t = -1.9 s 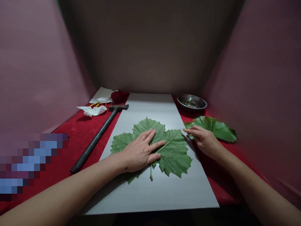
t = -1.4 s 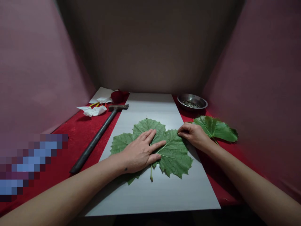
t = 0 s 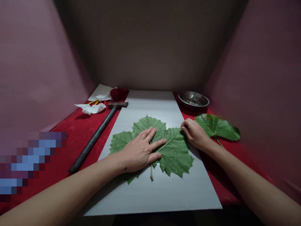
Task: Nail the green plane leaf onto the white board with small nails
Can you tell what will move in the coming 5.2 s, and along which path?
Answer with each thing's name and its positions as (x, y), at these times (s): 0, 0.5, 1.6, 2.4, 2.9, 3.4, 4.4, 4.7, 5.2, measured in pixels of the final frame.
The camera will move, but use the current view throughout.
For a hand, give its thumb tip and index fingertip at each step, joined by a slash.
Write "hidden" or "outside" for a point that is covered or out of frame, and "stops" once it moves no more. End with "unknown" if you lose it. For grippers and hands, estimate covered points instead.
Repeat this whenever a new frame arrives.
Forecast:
small metal nail: (182, 129) (178, 132) (178, 132) (183, 128) (236, 173) (236, 173) (189, 125) (182, 123) (181, 124)
right hand: (183, 127)/(182, 130) (180, 130)/(181, 132) (179, 130)/(180, 133) (185, 126)/(186, 129) (252, 159)/(248, 157) (274, 213)/(268, 202) (192, 126)/(191, 123) (183, 123)/(182, 122) (183, 123)/(182, 122)

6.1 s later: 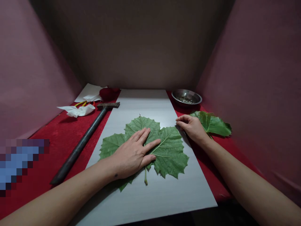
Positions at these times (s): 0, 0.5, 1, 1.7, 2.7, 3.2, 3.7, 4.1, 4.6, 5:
hammer with dark handle: (88, 134) (88, 134) (88, 134) (88, 134) (88, 134) (88, 134) (71, 133) (130, 147) (141, 154) (141, 155)

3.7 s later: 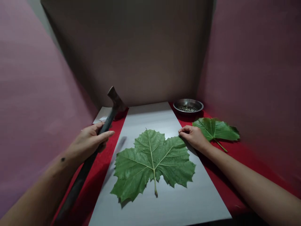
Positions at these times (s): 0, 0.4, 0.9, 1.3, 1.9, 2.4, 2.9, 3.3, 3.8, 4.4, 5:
hammer with dark handle: (94, 151) (137, 158) (149, 164) (149, 166) (148, 165) (148, 164) (150, 162) (155, 160) (158, 157) (157, 163) (161, 155)
left hand: (116, 131)/(111, 132) (159, 146)/(152, 148) (164, 153)/(161, 153) (164, 154)/(162, 154) (164, 154)/(163, 153) (164, 152)/(163, 152) (167, 151)/(167, 150) (173, 149)/(174, 144) (176, 145)/(173, 127) (175, 149)/(175, 132) (177, 143)/(173, 124)

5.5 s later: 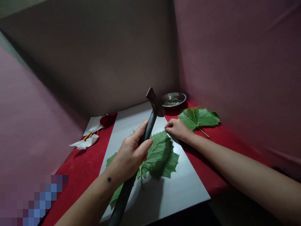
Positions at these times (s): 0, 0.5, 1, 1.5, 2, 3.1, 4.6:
hammer with dark handle: (136, 156) (136, 157) (130, 159) (99, 174) (109, 182) (104, 183) (84, 179)
left hand: (153, 141)/(151, 123) (153, 143)/(150, 124) (151, 140)/(149, 121) (115, 148)/(110, 130) (121, 162)/(116, 145) (115, 164)/(112, 147) (96, 161)/(91, 144)
right hand: (167, 129)/(164, 128) (167, 129)/(164, 129) (170, 129)/(166, 128) (158, 174)/(147, 152) (157, 178)/(149, 155) (133, 165)/(131, 146) (160, 147)/(157, 139)

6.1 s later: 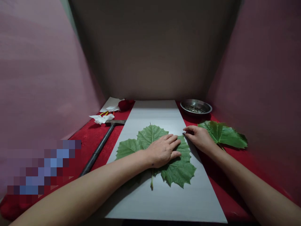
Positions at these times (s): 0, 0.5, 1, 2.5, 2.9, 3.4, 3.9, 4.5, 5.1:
left hand: (181, 155)/(181, 142) (182, 154)/(181, 142) (165, 146)/(176, 133) (163, 154)/(164, 138) (161, 151)/(164, 137) (127, 138)/(130, 136) (132, 161)/(133, 162) (151, 156)/(151, 161) (147, 157)/(149, 162)
right hand: (186, 133)/(182, 131) (186, 132)/(185, 131) (178, 145)/(173, 136) (173, 152)/(170, 154) (158, 170)/(152, 172) (157, 168)/(152, 172) (158, 169)/(152, 172) (160, 171)/(152, 170) (197, 108)/(192, 106)

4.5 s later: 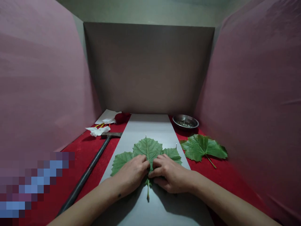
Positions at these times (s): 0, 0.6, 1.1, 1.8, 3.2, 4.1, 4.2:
small metal nail: hidden hidden (187, 118) (168, 130) (135, 143) (133, 146) (133, 146)
left hand: (147, 168)/(147, 174) (143, 170)/(145, 174) (144, 173)/(147, 173) (142, 174)/(148, 174) (144, 180)/(147, 175) stops
right hand: (156, 182)/(149, 182) (187, 123)/(183, 121) (186, 119)/(187, 119) (174, 132)/(169, 128) (135, 142)/(134, 143) stops

